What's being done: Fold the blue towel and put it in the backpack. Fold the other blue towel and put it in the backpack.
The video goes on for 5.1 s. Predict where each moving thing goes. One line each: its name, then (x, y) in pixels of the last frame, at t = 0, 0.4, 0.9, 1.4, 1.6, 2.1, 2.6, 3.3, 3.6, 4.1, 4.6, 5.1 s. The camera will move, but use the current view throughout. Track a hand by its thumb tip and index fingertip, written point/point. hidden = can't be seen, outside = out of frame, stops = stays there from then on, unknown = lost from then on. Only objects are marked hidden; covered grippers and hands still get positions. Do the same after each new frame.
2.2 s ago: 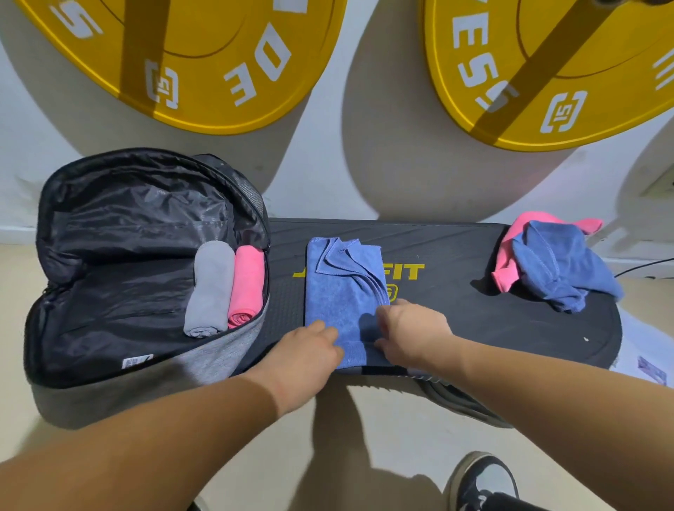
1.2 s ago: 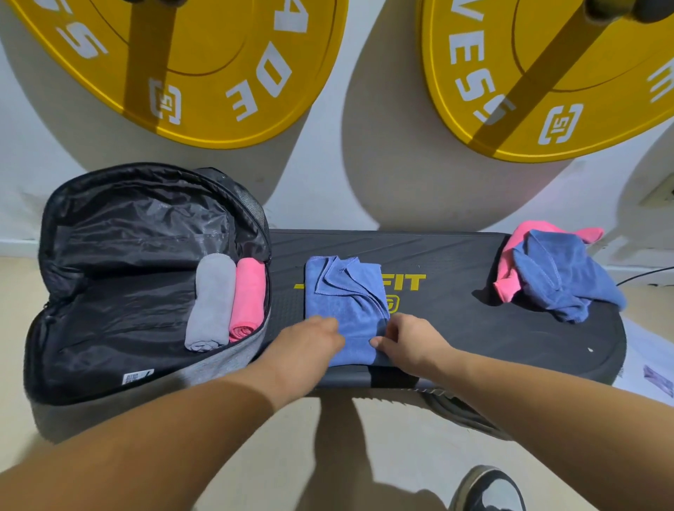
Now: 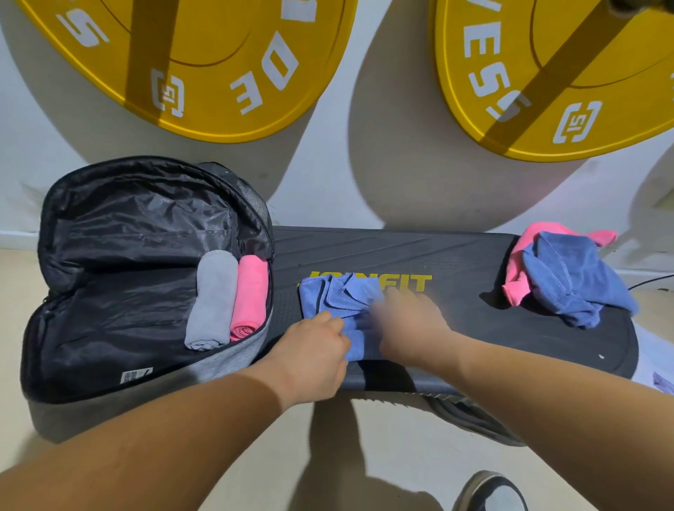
blue towel: (344, 316) (344, 315) (346, 313) (350, 323) (348, 322) (340, 334) (351, 312) (310, 255) (214, 270) (186, 307) (187, 305) (180, 292)
left hand: (342, 352)/(340, 345) (338, 355)/(342, 335) (330, 343)/(337, 329) (319, 320)/(318, 321) (320, 345)/(325, 326) (317, 334)/(317, 329) (326, 324)/(323, 309) (296, 245)/(290, 256) (190, 264)/(182, 267) (171, 309)/(158, 303) (173, 299)/(142, 306) (362, 265)/(365, 274)
right hand: (384, 330)/(376, 313) (378, 330)/(381, 315) (386, 353)/(375, 324) (368, 317)/(387, 325) (373, 316)/(391, 317) (355, 320)/(365, 312) (370, 277)/(399, 288) (308, 232)/(299, 247) (224, 248)/(235, 279) (194, 324)/(200, 290) (226, 312)/(222, 296) (390, 298)/(400, 304)

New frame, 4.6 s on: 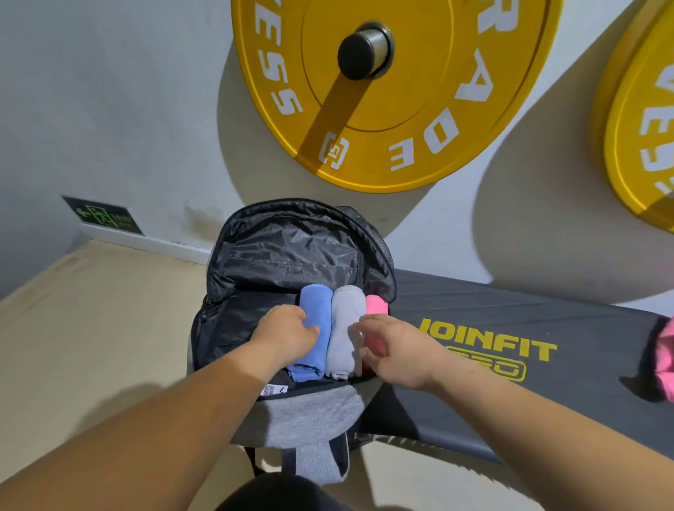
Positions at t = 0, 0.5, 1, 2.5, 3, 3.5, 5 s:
blue towel: outside outside outside (607, 321) (528, 370) (553, 403) (534, 390)
left hand: (311, 326)/(292, 330) (516, 330)/(520, 340) (596, 373)/(598, 385) (638, 334)/(627, 322) (466, 290)/(459, 294) (547, 342)/(568, 339) (530, 314)/(513, 308)
right hand: (363, 348)/(355, 332) (539, 368)/(546, 376) outside outside outside (583, 331)/(634, 347) (595, 341)/(633, 344)

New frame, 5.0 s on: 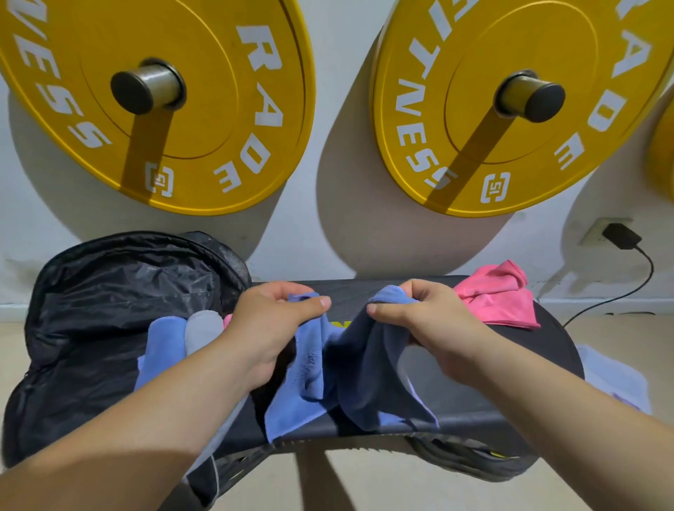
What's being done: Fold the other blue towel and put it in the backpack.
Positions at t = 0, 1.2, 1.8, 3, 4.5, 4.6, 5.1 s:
blue towel: (353, 363) (351, 385) (342, 372) (346, 342) (370, 348) (365, 336) (349, 303)
left hand: (327, 302)/(318, 300) (346, 300)/(360, 318) (350, 290)/(355, 307) (266, 253)/(277, 264) (277, 274)/(275, 293) (265, 253)/(267, 269) (264, 299)/(266, 312)
right hand: (369, 313)/(390, 308) (353, 307)/(348, 310) (361, 305)/(350, 276) (448, 310)/(430, 309) (478, 256)/(472, 271) (471, 240)/(464, 253) (448, 303)/(452, 314)

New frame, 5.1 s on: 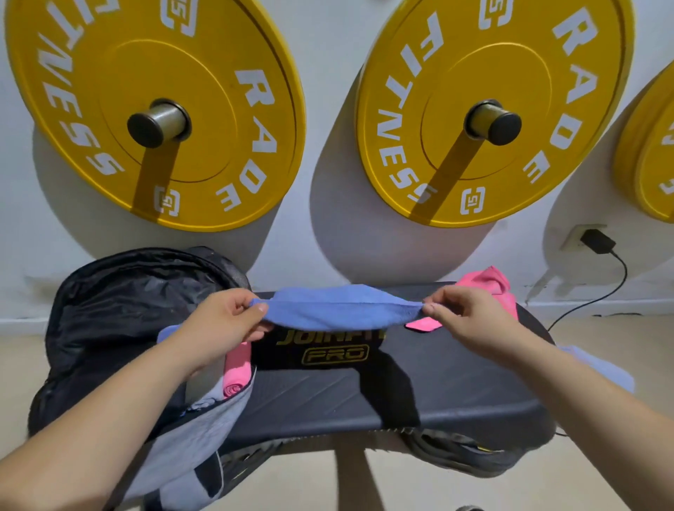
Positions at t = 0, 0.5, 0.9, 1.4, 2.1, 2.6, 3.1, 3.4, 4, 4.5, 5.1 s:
blue towel: (337, 308) (345, 387) (342, 381) (348, 380) (352, 369) (352, 371) (343, 376) (356, 359) (353, 356) stops
left hand: (262, 306)/(264, 317) (265, 384)/(258, 395) (267, 349)/(265, 349) (310, 402)/(303, 383) (287, 348)/(301, 326) (350, 442)/(346, 395) (312, 416)/(320, 403) (313, 417)/(319, 400) (337, 404)/(331, 408) (332, 402)/(329, 398) (323, 392)/(318, 391)
right hand: (425, 306)/(429, 315) (424, 376)/(432, 387) (405, 340)/(414, 349) (395, 349)/(398, 345) (402, 389)/(420, 398) (374, 341)/(383, 352) (338, 332)/(345, 336) (367, 309)/(376, 313) (374, 432)/(377, 397) (377, 394)/(381, 397) (374, 385)/(388, 384)

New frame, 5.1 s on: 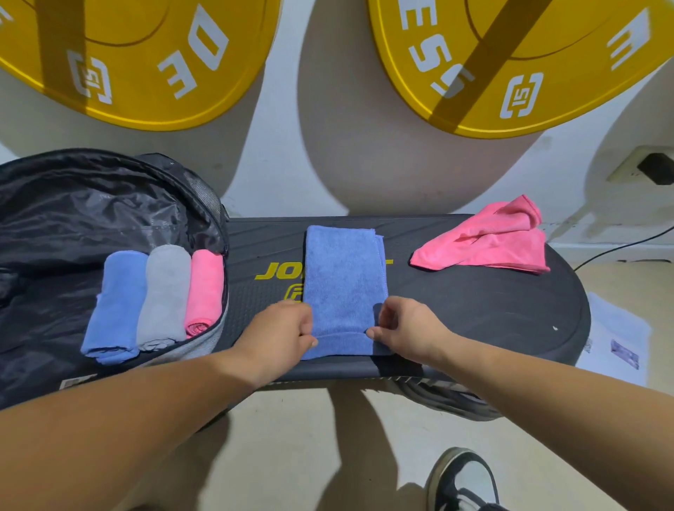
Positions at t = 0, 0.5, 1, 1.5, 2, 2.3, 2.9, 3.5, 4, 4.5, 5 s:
blue towel: (344, 292) (344, 290) (341, 301) (339, 307) (340, 305) (339, 300) (340, 295) (335, 302) (330, 287) (343, 298) (331, 260)
left hand: (307, 336)/(300, 334) (319, 343)/(323, 341) (285, 330)/(299, 325) (341, 356)/(338, 354) (333, 385)/(324, 368) (319, 342)/(328, 338) (321, 350)/(320, 339) (309, 304)/(303, 308) (305, 296)/(306, 296) (332, 322)/(321, 296) (319, 277)/(305, 261)
right hand: (368, 330)/(385, 329) (372, 354)/(383, 343) (386, 318)/(379, 321) (384, 324)/(378, 324) (355, 340)/(366, 334) (357, 347)/(368, 332) (364, 310)/(380, 304) (363, 301)/(374, 299) (349, 293)/(356, 277) (348, 273)/(377, 290) (352, 260)/(353, 269)

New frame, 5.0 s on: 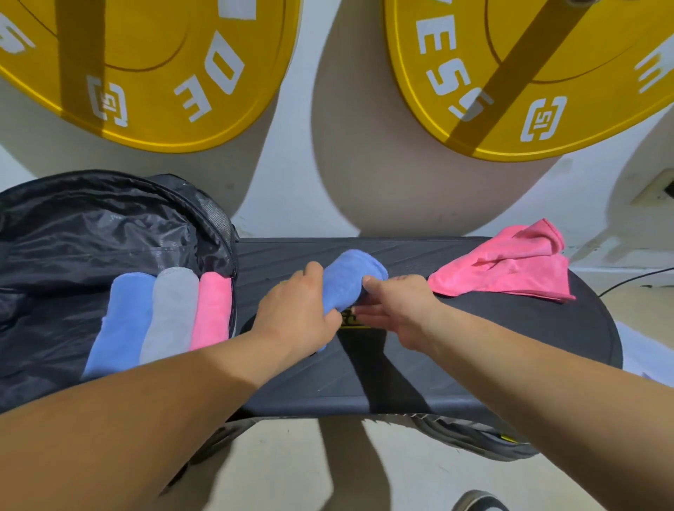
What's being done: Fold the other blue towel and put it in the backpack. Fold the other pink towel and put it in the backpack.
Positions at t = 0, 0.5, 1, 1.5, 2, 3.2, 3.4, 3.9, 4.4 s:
blue towel: (343, 287) (289, 263) (138, 312) (75, 339) (70, 335) stops
pink towel: (512, 267) (512, 267) (512, 267) (512, 267) (512, 267) (422, 283) (369, 295) (335, 357) (335, 339)
left hand: (330, 304)/(316, 288) (283, 249)/(262, 269) (143, 291)/(128, 293) (74, 326)/(72, 321) (155, 272)/(160, 255) (381, 296)/(379, 270) (367, 234)/(348, 258) (325, 272)/(335, 260) (320, 256)/(338, 268)
right hand: (365, 287)/(366, 295) (290, 230)/(301, 240) (161, 273)/(170, 279) (113, 374)/(118, 325) (213, 317)/(224, 296) (416, 229)/(413, 242) (352, 217)/(351, 219) (328, 233)/(300, 281) (359, 245)/(336, 261)

